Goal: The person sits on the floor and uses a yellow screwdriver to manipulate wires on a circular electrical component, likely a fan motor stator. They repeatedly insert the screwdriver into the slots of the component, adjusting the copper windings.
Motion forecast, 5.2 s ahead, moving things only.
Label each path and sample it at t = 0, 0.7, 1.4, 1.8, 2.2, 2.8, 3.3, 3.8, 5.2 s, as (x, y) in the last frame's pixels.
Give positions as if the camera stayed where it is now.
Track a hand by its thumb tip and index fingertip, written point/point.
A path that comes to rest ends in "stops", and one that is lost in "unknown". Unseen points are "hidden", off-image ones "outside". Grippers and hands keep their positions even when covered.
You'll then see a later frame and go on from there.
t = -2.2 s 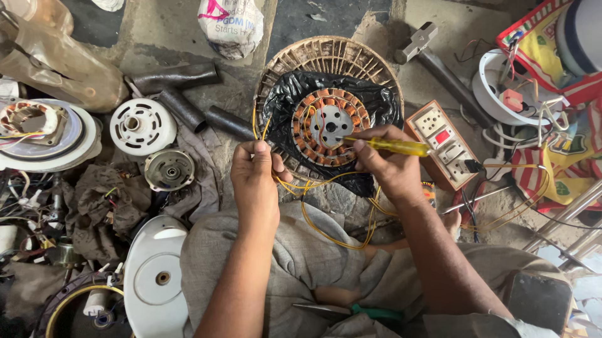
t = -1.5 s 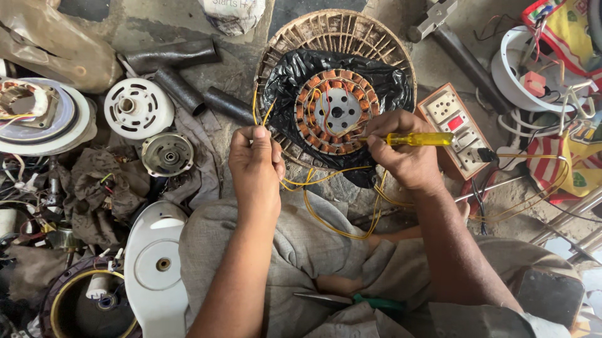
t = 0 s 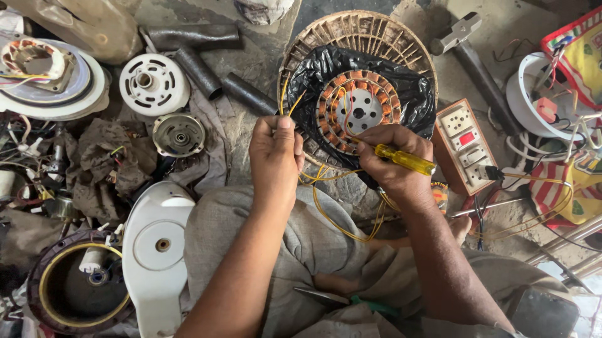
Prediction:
yellow screwdriver: (395, 157) (397, 158) (399, 158) (400, 156) (459, 204) (353, 218) (485, 161) (431, 139) (434, 133)
yellow test lead wire: (281, 113) (283, 115) (283, 116) (284, 116) (278, 115) (328, 166) (318, 148) (319, 153) (323, 146)
yellow test lead wire: (290, 113) (291, 115) (292, 117) (293, 116) (287, 116) (335, 168) (462, 150) (411, 132) (413, 127)
left hand: (287, 119)/(290, 126) (288, 121)/(292, 130) (289, 122)/(292, 131) (290, 121)/(293, 130) (283, 125)/(288, 133) (334, 177)/(330, 182) (312, 151)/(312, 146) (320, 155)/(313, 153) (322, 149)/(316, 145)
right hand: (360, 146)/(367, 141) (361, 148)/(368, 145) (363, 149)/(370, 146) (364, 148)/(370, 143) (414, 191)/(418, 183) (334, 209)/(339, 197) (463, 156)/(465, 144) (415, 145)/(415, 136) (418, 139)/(417, 129)

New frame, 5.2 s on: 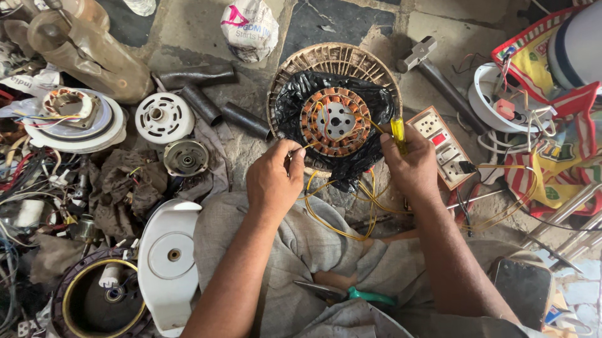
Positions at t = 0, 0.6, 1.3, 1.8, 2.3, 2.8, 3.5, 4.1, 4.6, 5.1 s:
yellow screwdriver: (398, 131) (403, 129) (404, 130) (412, 136) (433, 158) (381, 156) (369, 143) stops
yellow test lead wire: (379, 129) (383, 127) (384, 128) (389, 132) (404, 145) (363, 152) (352, 143) stops
right hand: (385, 138)/(383, 131) (389, 137)/(387, 129) (390, 137)/(387, 130) (396, 140)/(392, 132) (410, 157)/(409, 148) (369, 157)/(365, 150) (357, 149)/(355, 141) stops

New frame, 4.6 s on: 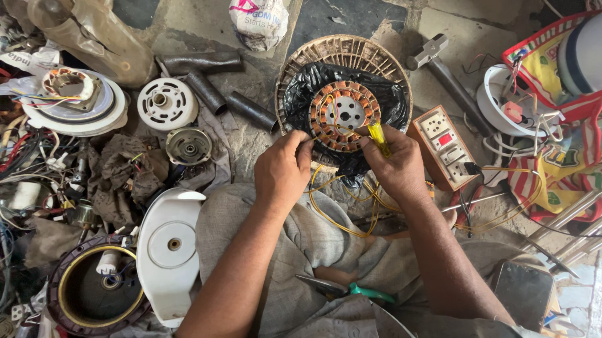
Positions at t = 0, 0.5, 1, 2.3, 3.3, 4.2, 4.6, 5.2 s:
yellow screwdriver: (377, 135) (377, 135) (380, 134) (342, 193) (361, 119) (368, 125) (394, 108) (379, 105)
yellow test lead wire: (310, 139) (310, 139) (310, 139) (315, 148) (304, 90) (295, 89) (296, 95) (275, 91)
yellow test lead wire: (358, 135) (358, 135) (361, 134) (325, 158) (308, 88) (297, 89) (298, 95) (276, 91)
left hand: (309, 142)/(306, 141) (311, 142)/(306, 140) (311, 143)/(306, 141) (307, 158)/(320, 156) (301, 92)/(311, 100) (294, 95)/(303, 100) (293, 101)/(304, 105) (279, 97)/(288, 99)
right hand: (364, 142)/(360, 134) (364, 142)/(360, 134) (367, 141)/(365, 132) (333, 180)/(344, 175) (344, 138)/(352, 119) (343, 112)/(345, 104) (362, 101)/(364, 96) (346, 104)/(356, 105)

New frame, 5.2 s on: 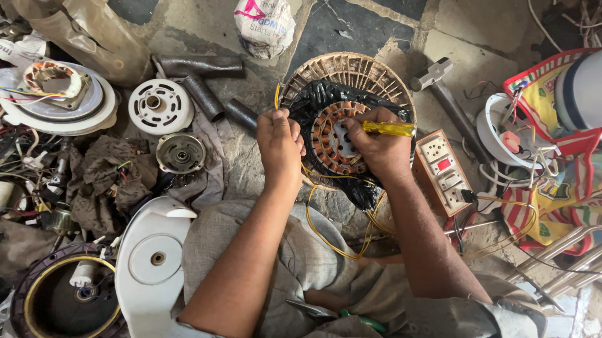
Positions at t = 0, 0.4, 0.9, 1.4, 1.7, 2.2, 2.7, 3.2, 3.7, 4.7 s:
yellow test lead wire: (277, 105) (279, 106) (281, 106) (281, 107) (286, 108) stops
yellow test lead wire: (277, 105) (280, 106) (282, 106) (283, 107) stops
right hand: (349, 123)/(358, 125) (346, 123)/(356, 125) (345, 120)/(353, 121) (343, 124)/(351, 123) (342, 121)/(351, 121) (343, 123)/(350, 121) (341, 124)/(346, 120) (344, 121)/(351, 119) (340, 123)/(346, 120) (347, 121)/(352, 120)

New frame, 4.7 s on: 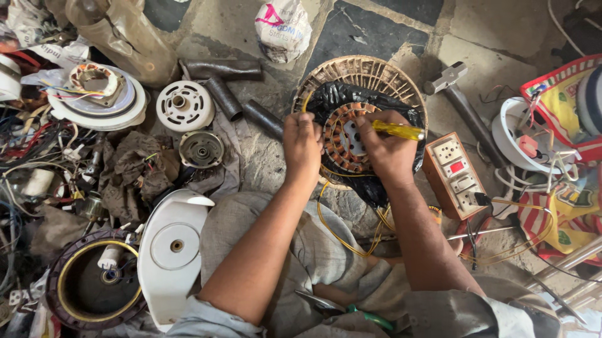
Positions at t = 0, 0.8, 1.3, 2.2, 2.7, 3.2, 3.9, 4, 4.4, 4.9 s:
yellow screwdriver: (393, 130) (399, 188) (449, 202) (414, 194) (415, 195) (416, 196) (414, 196) (414, 196) (437, 203) (337, 196)
yellow test lead wire: (304, 109) (318, 135) (336, 118) (336, 118) (335, 119) (336, 120) (336, 121) (337, 120) (335, 114) (328, 143)
yellow test lead wire: (305, 109) (321, 133) (424, 166) (387, 170) (387, 170) (387, 170) (385, 171) (385, 171) (415, 170) (332, 145)
left hand: (304, 115)/(312, 118) (314, 142)/(313, 141) (335, 121)/(330, 120) (332, 123)/(328, 122) (331, 124)/(327, 123) (332, 126)/(328, 127) (335, 126)/(330, 128) (335, 125)/(331, 125) (331, 128)/(328, 128) (321, 150)/(325, 153)
right hand: (363, 121)/(367, 120) (378, 178)/(381, 166) (425, 187)/(425, 172) (392, 184)/(388, 171) (393, 185)/(388, 172) (392, 185)/(388, 172) (390, 186)/(386, 173) (391, 187)/(386, 174) (413, 185)/(417, 181) (330, 183)/(337, 175)

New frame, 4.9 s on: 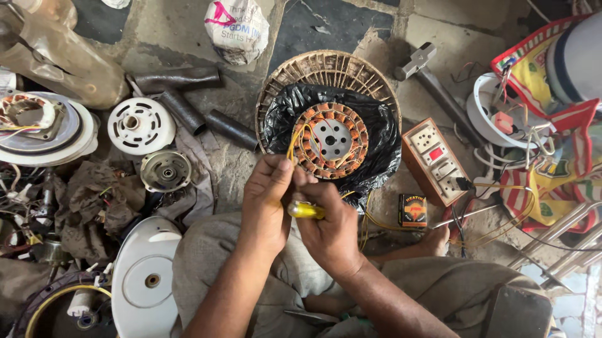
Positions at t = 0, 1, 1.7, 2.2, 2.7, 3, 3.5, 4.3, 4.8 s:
yellow screwdriver: (306, 210) (426, 161) (336, 186) (331, 166) (344, 155) (391, 172) (335, 180) (351, 166) (347, 169)
yellow test lead wire: (289, 155) (253, 134) stops
yellow test lead wire: (293, 156) (258, 134) stops
left hand: (282, 163)/(287, 165) (254, 140)/(259, 144) stops
right hand: (297, 197)/(304, 187) (398, 129)/(397, 132) (313, 167)/(328, 159) (322, 148)/(332, 141) (325, 149)/(339, 130) (371, 149)/(378, 139) (313, 166)/(318, 153) (317, 154)/(327, 151) (317, 153)/(328, 156)

